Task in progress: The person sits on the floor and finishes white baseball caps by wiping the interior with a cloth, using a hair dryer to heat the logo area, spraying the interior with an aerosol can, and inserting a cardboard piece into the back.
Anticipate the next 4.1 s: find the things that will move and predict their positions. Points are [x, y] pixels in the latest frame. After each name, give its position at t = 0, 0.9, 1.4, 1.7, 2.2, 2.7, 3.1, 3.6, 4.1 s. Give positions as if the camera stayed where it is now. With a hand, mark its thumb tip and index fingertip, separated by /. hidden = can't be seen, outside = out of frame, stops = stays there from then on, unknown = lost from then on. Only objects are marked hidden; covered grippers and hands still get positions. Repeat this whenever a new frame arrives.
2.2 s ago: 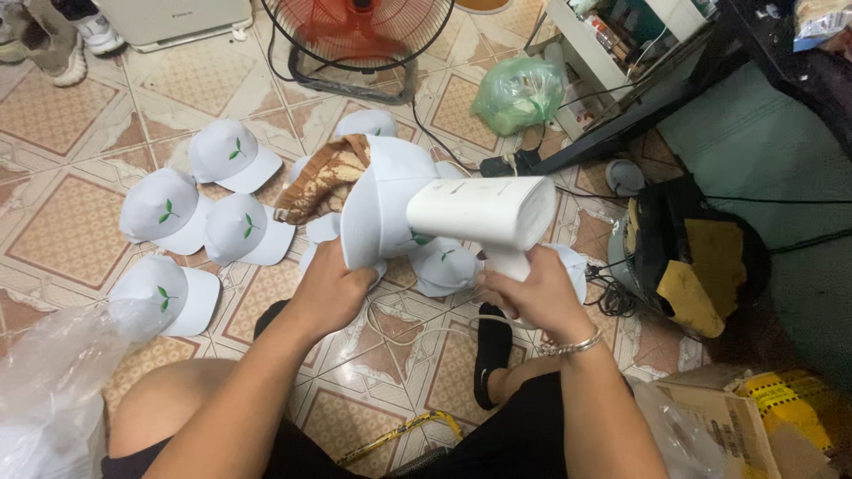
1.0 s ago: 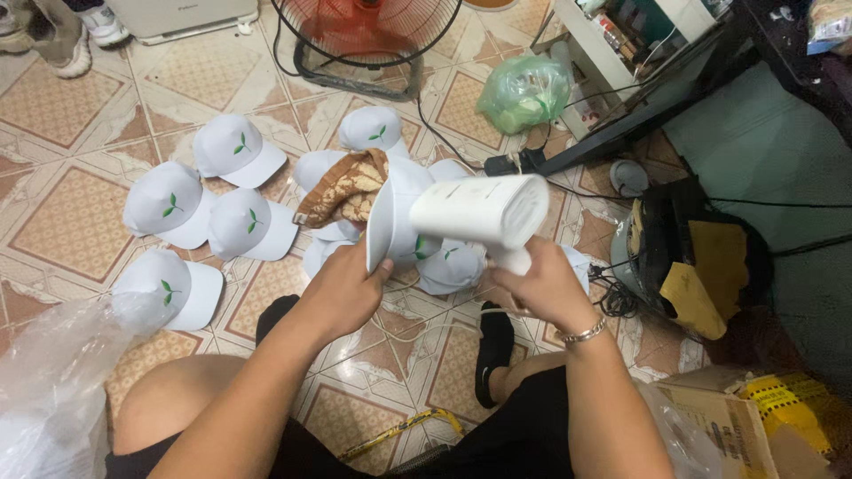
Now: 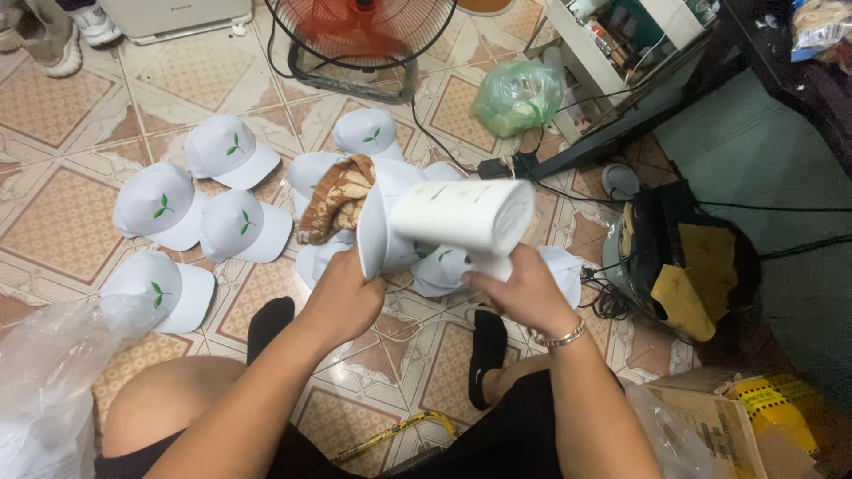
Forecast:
white baseball cap with green sprout logo: [383, 210] [381, 200] [383, 195] [381, 192] [379, 190] [373, 195] [361, 199] [360, 203] [355, 185]
white handheld steamer (hair dryer style): [466, 220] [469, 209] [487, 195] [486, 195] [487, 198] [470, 214] [456, 224] [512, 195] [477, 204]
brown and green patterned cloth bundle: [335, 198] [322, 190] [317, 186] [314, 184] [314, 180] [311, 187] [307, 203] [290, 204] [284, 189]
left hand: [372, 277]/[386, 249] [373, 271]/[376, 254] [375, 268]/[378, 247] [376, 266]/[377, 249] [377, 266]/[377, 251] [375, 268]/[377, 249] [374, 265]/[374, 249] [373, 243]/[367, 225] [370, 248]/[364, 221]
right hand: [467, 273]/[477, 244] [465, 269]/[470, 252] [476, 262]/[479, 248] [476, 263]/[480, 248] [479, 266]/[483, 251] [470, 272]/[474, 255] [465, 275]/[474, 251] [480, 256]/[490, 243] [448, 263]/[460, 251]

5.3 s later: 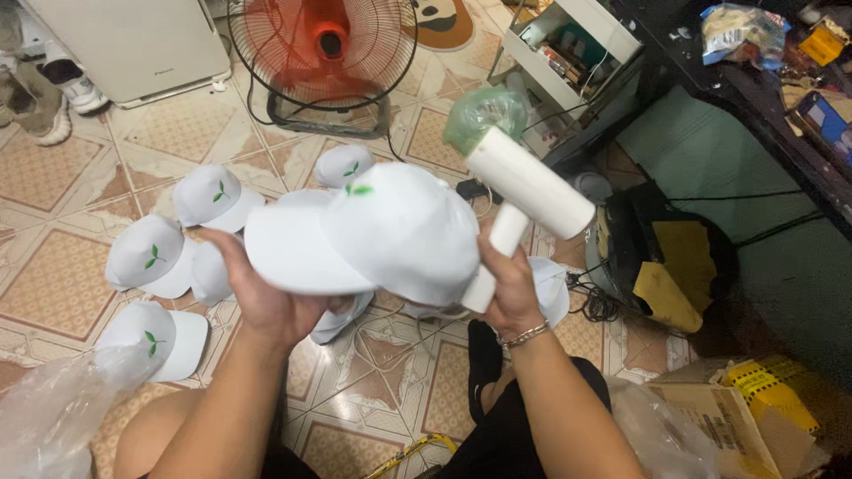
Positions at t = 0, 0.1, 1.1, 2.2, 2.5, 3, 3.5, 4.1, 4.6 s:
white baseball cap with green sprout logo: [377, 237] [373, 235] [379, 226] [339, 209] stops
white handheld steamer (hair dryer style): [526, 189] [513, 198] [492, 220] [454, 230] [456, 225] [448, 236] [458, 225] [445, 236] [454, 227]
brown and green patterned cloth bundle: hidden hidden [325, 270] [278, 241] [274, 246] [271, 235] stops
left hand: [223, 234]/[313, 207] [285, 256]/[324, 210] [403, 274]/[404, 256] [323, 239]/[330, 206] [329, 241]/[332, 207] [325, 241]/[325, 203] [325, 245]/[326, 206] stops
right hand: [482, 234]/[476, 225] [467, 243]/[469, 236] [450, 252]/[445, 248] [450, 278]/[454, 269] stops

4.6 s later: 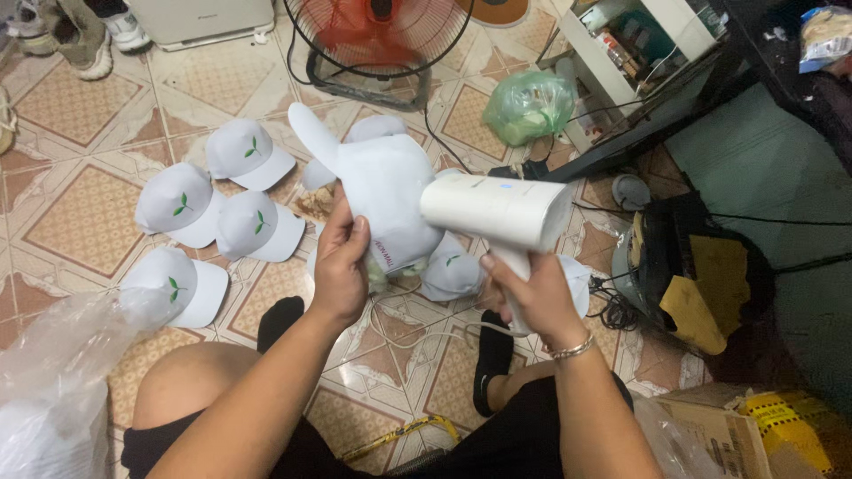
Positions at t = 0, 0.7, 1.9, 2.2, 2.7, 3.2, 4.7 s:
white baseball cap with green sprout logo: [381, 189] [388, 195] [355, 178] [351, 177] [355, 177] [360, 179] [362, 173]
white handheld steamer (hair dryer style): [497, 216] [508, 210] [468, 240] [469, 236] [480, 224] [487, 218] [479, 239]
brown and green patterned cloth bundle: [315, 204] [320, 210] [372, 270] [373, 269] [293, 191] [295, 200] [379, 254]
left hand: [365, 222]/[371, 181] [362, 221]/[365, 176] [342, 213]/[338, 174] [332, 211]/[329, 175] [338, 215]/[334, 174] [335, 212]/[339, 178] [297, 195]/[310, 162]
right hand: [484, 267]/[487, 264] [492, 258]/[498, 259] [462, 280]/[468, 270] [457, 279]/[466, 274] [468, 269]/[471, 266] [469, 268]/[474, 264] [467, 281]/[473, 268]

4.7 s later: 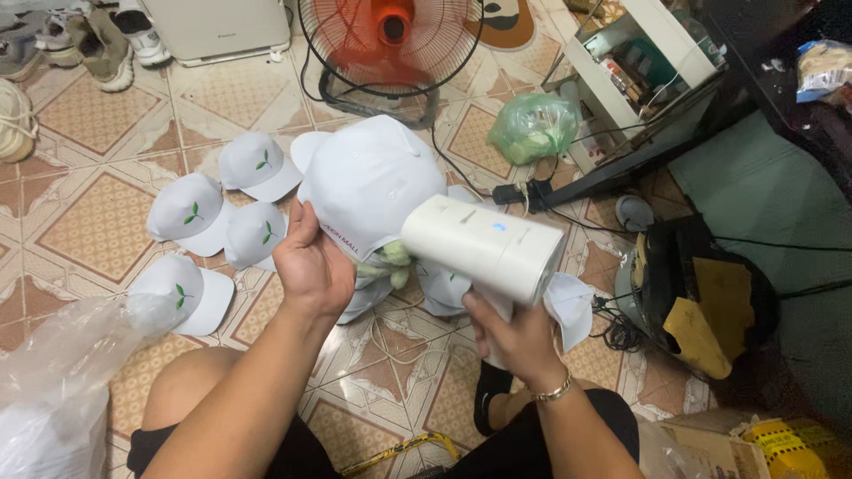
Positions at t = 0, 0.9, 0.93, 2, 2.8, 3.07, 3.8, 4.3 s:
white baseball cap with green sprout logo: [370, 182] [428, 245] [427, 240] [379, 189] [386, 192] [391, 197] [397, 211] [385, 195]
white handheld steamer (hair dryer style): [483, 250] [571, 217] [571, 220] [537, 222] [474, 251] [497, 238] [503, 233] [486, 247]
brown and green patterned cloth bundle: [385, 262] [359, 289] [361, 285] [367, 249] [362, 244] [373, 250] [368, 255] [359, 248]
left hand: [306, 202]/[320, 171] [358, 208]/[401, 210] [350, 207]/[398, 208] [354, 210]/[310, 190] [370, 218]/[328, 194] [374, 217]/[335, 193] [380, 222]/[346, 196] [365, 214]/[329, 191]
right hand: [471, 291]/[477, 278] [519, 249]/[524, 242] [519, 249]/[521, 243] [512, 254]/[500, 268] [470, 287]/[469, 282] [482, 279]/[479, 280] [488, 273]/[486, 283] [473, 288]/[477, 288]

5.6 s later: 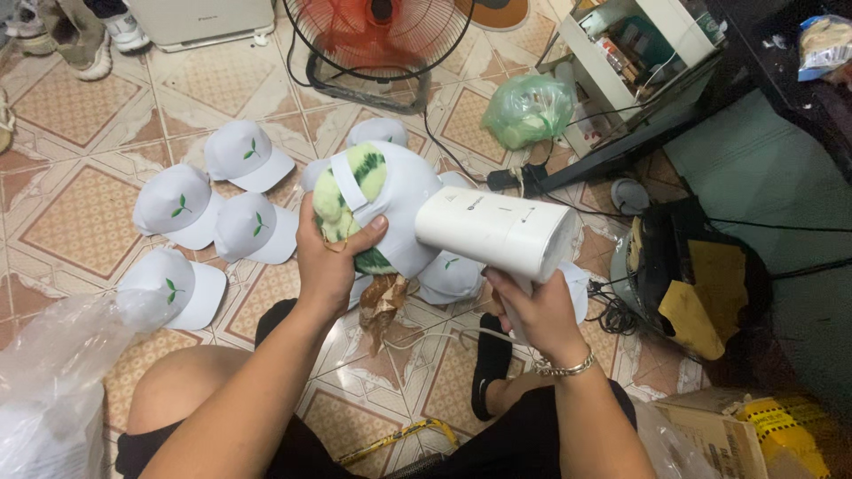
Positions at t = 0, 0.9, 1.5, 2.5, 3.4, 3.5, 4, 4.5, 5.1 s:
white baseball cap with green sprout logo: [399, 204] [412, 210] [407, 214] [407, 220] [413, 222] [408, 220] [407, 220] [411, 217] [416, 233]
white handheld steamer (hair dryer style): [495, 236] [517, 223] [504, 236] [504, 242] [512, 230] [502, 240] [503, 243] [514, 232] [577, 200]
brown and green patterned cloth bundle: [355, 220] [361, 226] [357, 221] [358, 226] [360, 227] [358, 225] [358, 226] [358, 219] [357, 262]
left hand: [386, 220]/[351, 190] [390, 229]/[358, 189] [388, 228]/[359, 188] [390, 230]/[364, 191] [391, 232]/[367, 193] [389, 231]/[365, 190] [391, 227]/[366, 191] [385, 220]/[362, 190] [360, 211]/[365, 192]
right hand: [495, 272]/[495, 263] [491, 274]/[506, 260] [495, 286]/[506, 262] [504, 293]/[514, 260] [502, 283]/[514, 243] [499, 292]/[508, 253] [501, 290]/[510, 255] [505, 283]/[516, 253] [529, 245]/[543, 239]

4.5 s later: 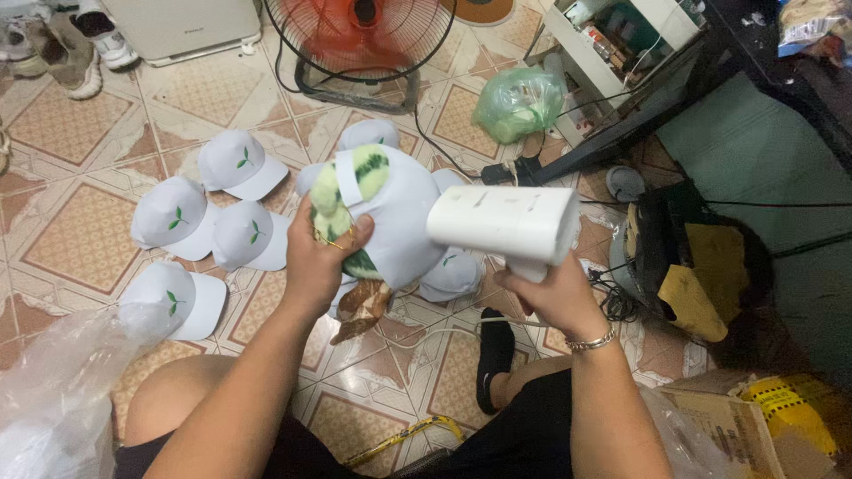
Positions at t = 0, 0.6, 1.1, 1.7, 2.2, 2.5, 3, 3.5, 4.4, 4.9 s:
white baseball cap with green sprout logo: [398, 216] [405, 231] [401, 239] [439, 234] [448, 220] [414, 204] [380, 191] [395, 191] [396, 199] [397, 201]
white handheld steamer (hair dryer style): [505, 225] [566, 189] [523, 190] [555, 199] [567, 206] [556, 201] [457, 220] [488, 209] [484, 215] [482, 215]
brown and green patterned cloth bundle: [345, 220] [347, 263] [340, 315] [366, 288] [373, 228] [336, 235] [329, 220] [338, 213] stops
left hand: [371, 219]/[348, 190] [346, 212]/[351, 192] [319, 195]/[347, 179] [348, 219]/[362, 227] [422, 279]/[423, 240] [407, 260]/[404, 225] [409, 259]/[409, 242] [409, 267]/[409, 253] [404, 275]/[403, 257] [404, 277]/[403, 259]
right hand: [498, 277]/[508, 246] [520, 237]/[534, 230] [481, 245]/[486, 235] [502, 238]/[511, 228] [510, 234]/[517, 229] [511, 224]/[508, 230] [448, 262]/[456, 246] [476, 252]/[479, 249] [480, 254]/[481, 248] [476, 258]/[479, 260]

